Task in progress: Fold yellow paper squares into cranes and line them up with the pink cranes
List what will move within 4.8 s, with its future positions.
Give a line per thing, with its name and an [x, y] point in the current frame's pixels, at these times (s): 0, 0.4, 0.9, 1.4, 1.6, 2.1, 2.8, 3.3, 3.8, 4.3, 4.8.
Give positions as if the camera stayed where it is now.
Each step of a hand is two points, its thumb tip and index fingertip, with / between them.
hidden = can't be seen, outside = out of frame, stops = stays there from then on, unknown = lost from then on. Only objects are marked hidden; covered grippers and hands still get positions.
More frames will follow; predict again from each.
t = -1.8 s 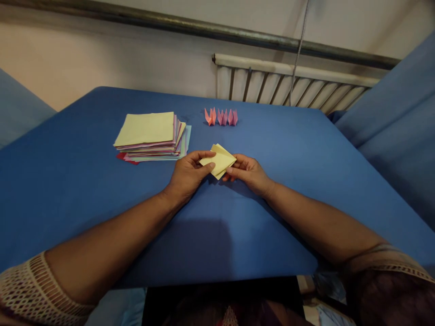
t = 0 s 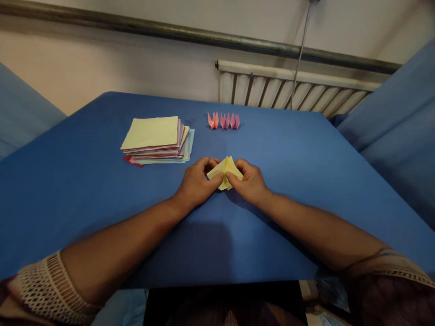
left hand: [222, 175]/[218, 171] [218, 170]/[213, 172] [220, 173]/[219, 173] [218, 172]/[216, 169] [220, 170]/[216, 170] [221, 168]/[214, 165] [221, 176]/[222, 172] [224, 195]/[227, 183] [220, 190]/[229, 187] [225, 180]/[220, 181] [222, 175]/[213, 174]
right hand: [227, 174]/[231, 175] [229, 171]/[231, 170] [228, 179]/[222, 160] [230, 173]/[224, 168] [231, 173]/[224, 170] [229, 172]/[229, 165] [224, 173]/[225, 176] [232, 182]/[227, 174] [232, 182]/[227, 173] [232, 179]/[228, 170] [230, 176]/[228, 170]

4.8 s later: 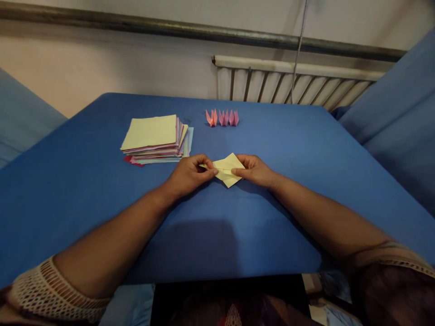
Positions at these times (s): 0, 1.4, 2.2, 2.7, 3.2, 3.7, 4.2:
folded yellow paper: [228, 170] [229, 169] [224, 167] [218, 169] [216, 168] [215, 164] [216, 199]
left hand: [221, 172]/[212, 172] [211, 177]/[206, 174] [220, 163]/[222, 162] [216, 162]/[216, 160] [216, 160]/[216, 160] [217, 163]/[216, 161] [224, 197]/[227, 184]
right hand: [230, 173]/[227, 167] [231, 173]/[232, 169] [223, 172]/[225, 167] [226, 166]/[228, 174] [228, 163]/[226, 175] [214, 180]/[216, 179] [222, 177]/[231, 177]

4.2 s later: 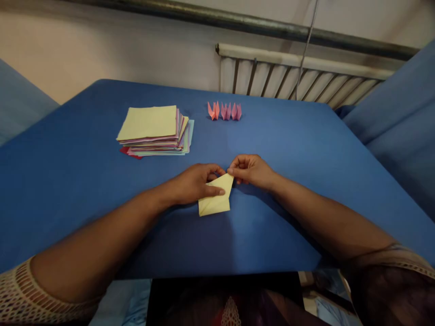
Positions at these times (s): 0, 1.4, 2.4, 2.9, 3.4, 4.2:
folded yellow paper: [216, 195] [226, 187] stops
left hand: [225, 192]/[227, 180] [231, 186]/[224, 189] [230, 185]/[224, 188] [228, 185]/[224, 185] [226, 182]/[226, 184] [223, 188]/[225, 191]
right hand: [223, 172]/[232, 172] [252, 191]/[238, 184] [251, 192]/[237, 183] [253, 188]/[241, 180] [251, 190]/[237, 183] [245, 190]/[238, 174]

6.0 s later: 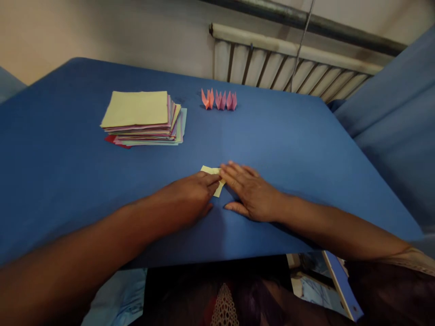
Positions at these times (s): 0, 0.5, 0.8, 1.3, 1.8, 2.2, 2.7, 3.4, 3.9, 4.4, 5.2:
folded yellow paper: [215, 178] [216, 178] [216, 179] [218, 164] [218, 159] [221, 167] [220, 164] [221, 162] [223, 164] [227, 167] [228, 165]
left hand: [212, 204]/[224, 187] [211, 191]/[213, 191] [206, 186]/[215, 182] [220, 165]/[218, 170] [224, 168]/[223, 163] [225, 166]/[219, 162] [222, 163]/[219, 157] [219, 158]/[210, 151] [213, 163]/[215, 141] [223, 185]/[227, 175] [223, 173]/[220, 176]
right hand: [227, 204]/[225, 171] [222, 195]/[218, 172] [219, 189]/[212, 174] [230, 158]/[232, 154] [226, 163]/[230, 164] [226, 167]/[231, 164] [225, 167]/[230, 158] [228, 164]/[231, 161] [231, 168]/[232, 160] [243, 178]/[236, 169] [238, 174]/[239, 176]

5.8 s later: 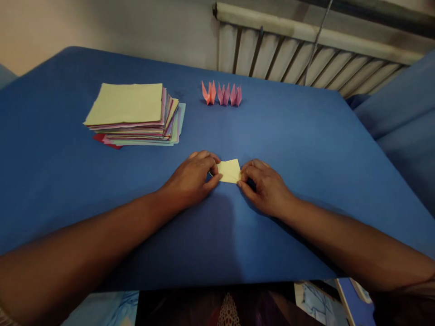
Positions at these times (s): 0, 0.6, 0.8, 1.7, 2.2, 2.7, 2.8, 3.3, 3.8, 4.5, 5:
folded yellow paper: [228, 171] [227, 171] [226, 172] [219, 171] [231, 163] [223, 165] [224, 165] [224, 165] [227, 167] [229, 163] [231, 164]
left hand: [221, 176]/[216, 178] [217, 188]/[225, 182] [216, 190]/[223, 183] [219, 190]/[219, 185] [221, 171]/[217, 164] [218, 167]/[213, 168] [218, 167]/[213, 168] [214, 163]/[211, 155] [216, 166]/[213, 164] [215, 168]/[219, 164] [219, 177]/[220, 177]
right hand: [242, 182]/[242, 184] [241, 197]/[234, 188] [242, 196]/[234, 189] [217, 174]/[215, 162] [223, 157]/[232, 154] [224, 158]/[230, 148] [224, 159]/[227, 152] [225, 158]/[231, 155] [224, 159]/[232, 152] [230, 155]/[238, 146] [230, 159]/[235, 148]

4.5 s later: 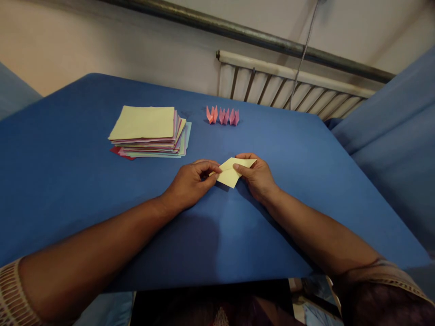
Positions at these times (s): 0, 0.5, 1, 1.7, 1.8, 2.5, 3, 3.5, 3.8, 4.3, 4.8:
folded yellow paper: [231, 172] [233, 173] [230, 178] [229, 175] [229, 175] [231, 174] [229, 176] [230, 175] [231, 174] [232, 174] [232, 181]
left hand: [220, 176]/[223, 173] [222, 184]/[223, 184] [222, 189]/[226, 178] [221, 181]/[221, 182] [220, 181]/[220, 182] [223, 180]/[226, 175] [213, 178]/[217, 177] [221, 182]/[226, 180] [220, 181]/[226, 182] [221, 182]/[225, 182] [219, 179]/[222, 174]
right hand: [233, 165]/[239, 158] [231, 169]/[236, 160] [240, 192]/[231, 181] [237, 178]/[238, 181] [237, 178]/[239, 181] [236, 177]/[235, 177] [236, 180]/[227, 178] [236, 179]/[228, 177] [236, 178]/[231, 174] [233, 164]/[230, 162] [230, 179]/[234, 179]

